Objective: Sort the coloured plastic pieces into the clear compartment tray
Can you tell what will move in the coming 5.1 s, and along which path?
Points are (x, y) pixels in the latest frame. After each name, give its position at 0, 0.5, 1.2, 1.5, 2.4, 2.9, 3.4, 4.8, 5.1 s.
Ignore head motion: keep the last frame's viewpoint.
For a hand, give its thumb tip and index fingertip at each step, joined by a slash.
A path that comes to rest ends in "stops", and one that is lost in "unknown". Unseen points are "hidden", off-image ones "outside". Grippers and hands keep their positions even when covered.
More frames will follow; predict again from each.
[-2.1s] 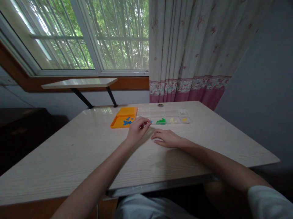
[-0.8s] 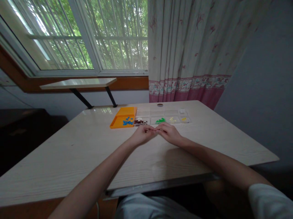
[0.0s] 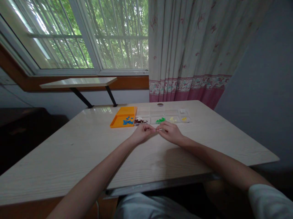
orange plastic case: (125, 118) (125, 118) (125, 118) (125, 118) (125, 118) (125, 118) (125, 118) (114, 122) (113, 123)
tiny pale plastic piece: (156, 129) (159, 125) (165, 122) (165, 122) hidden hidden hidden hidden hidden
left hand: (157, 131)/(156, 132) (156, 129)/(156, 131) (154, 131)/(154, 133) (154, 131)/(154, 133) (149, 130)/(150, 131) (135, 120)/(134, 122) (116, 113)/(115, 114) (110, 119)/(109, 115) (109, 119)/(108, 116)
right hand: (159, 130)/(157, 130) (161, 127)/(160, 126) (166, 122)/(166, 122) (166, 123)/(165, 122) (165, 117)/(164, 117) (161, 135)/(160, 135) (161, 140)/(159, 141) (125, 105)/(125, 107) (123, 105)/(125, 106)

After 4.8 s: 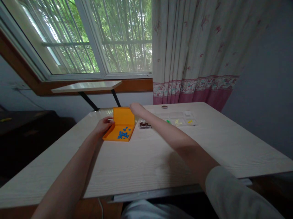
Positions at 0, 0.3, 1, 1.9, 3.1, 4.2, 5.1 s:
orange plastic case: (121, 126) (120, 127) (115, 133) (121, 123) stops
left hand: (116, 122)/(115, 119) (116, 123)/(115, 119) (107, 128)/(107, 125) (116, 128)/(118, 123) (135, 123)/(140, 119) (136, 134)/(141, 126) (138, 134)/(142, 125)
right hand: (131, 108)/(131, 110) (129, 108)/(131, 109) (123, 137)/(122, 136) (126, 126)/(127, 125) (148, 121)/(147, 117) (153, 127)/(150, 126) (148, 126)/(147, 125)

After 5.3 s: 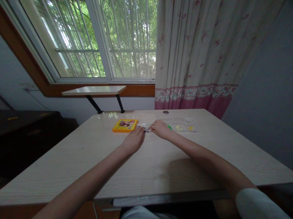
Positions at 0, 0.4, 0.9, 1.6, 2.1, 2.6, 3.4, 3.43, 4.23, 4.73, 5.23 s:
left hand: (142, 137)/(145, 129) (146, 126)/(148, 122) (154, 118)/(158, 112) (153, 134)/(158, 129) (153, 134)/(158, 129) (162, 123)/(165, 119) (170, 134)/(175, 128) (170, 134)/(175, 128) (173, 132)/(177, 126) (188, 136)/(192, 126) (189, 134)/(192, 129)
right hand: (151, 131)/(149, 130) (168, 116)/(166, 113) (168, 116)/(167, 114) (171, 131)/(168, 129) (169, 130)/(167, 129) (182, 116)/(180, 109) (186, 131)/(183, 127) (186, 131)/(183, 128) (196, 119)/(195, 117) (201, 132)/(198, 128) (201, 132)/(198, 129)

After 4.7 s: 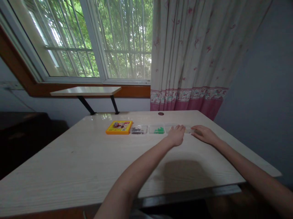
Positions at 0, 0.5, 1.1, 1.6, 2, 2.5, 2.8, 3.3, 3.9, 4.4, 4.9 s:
orange plastic case: (119, 127) (119, 127) (116, 132) (114, 136) (124, 151) (157, 146) (155, 146) stops
clear box of dark brown pieces: (139, 130) (139, 130) (139, 130) (139, 130) (139, 130) (139, 130) (141, 129) (139, 129) (153, 139) (154, 142) (153, 142)
clear box of green pieces: (157, 130) (157, 130) (157, 130) (157, 130) (157, 130) (157, 130) (157, 130) (157, 128) (162, 124) (156, 136) (154, 137)
right hand: (193, 133)/(191, 129) (194, 133)/(191, 130) (195, 133)/(192, 129) (196, 133)/(192, 129) (181, 144)/(177, 142) (167, 157)/(162, 152) (166, 156)/(161, 152) (162, 132)/(159, 123) (162, 128)/(161, 117) (161, 145)/(156, 130) (173, 131)/(169, 120)

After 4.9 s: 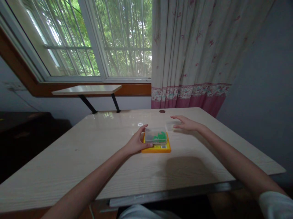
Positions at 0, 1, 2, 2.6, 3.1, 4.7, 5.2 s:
orange plastic case: (156, 144) (156, 144) (156, 144) (156, 144) (155, 144) (206, 126) (208, 125)
clear box of dark brown pieces: (155, 140) (156, 141) (155, 142) (155, 142) (156, 141) (207, 123) (209, 122)
clear box of green pieces: (156, 135) (156, 137) (156, 138) (155, 138) (156, 137) (208, 120) (211, 119)
clear box of pale yellow pieces: (174, 126) (156, 131) (155, 133) (155, 133) (156, 133) (209, 116) (212, 115)
small clear box of yellow pieces: (189, 127) (189, 127) (168, 120) (156, 126) (157, 126) (212, 112) (214, 111)
left hand: (152, 145)/(148, 126) (153, 144)/(150, 127) (152, 140)/(151, 128) (146, 144)/(145, 129) (140, 153)/(144, 151) (200, 133)/(198, 133) (204, 135)/(202, 131)
right hand: (174, 128)/(170, 118) (161, 139)/(157, 123) (165, 126)/(163, 115) (163, 134)/(164, 124) (167, 152)/(166, 151) (218, 130)/(217, 130) (220, 130)/(220, 130)

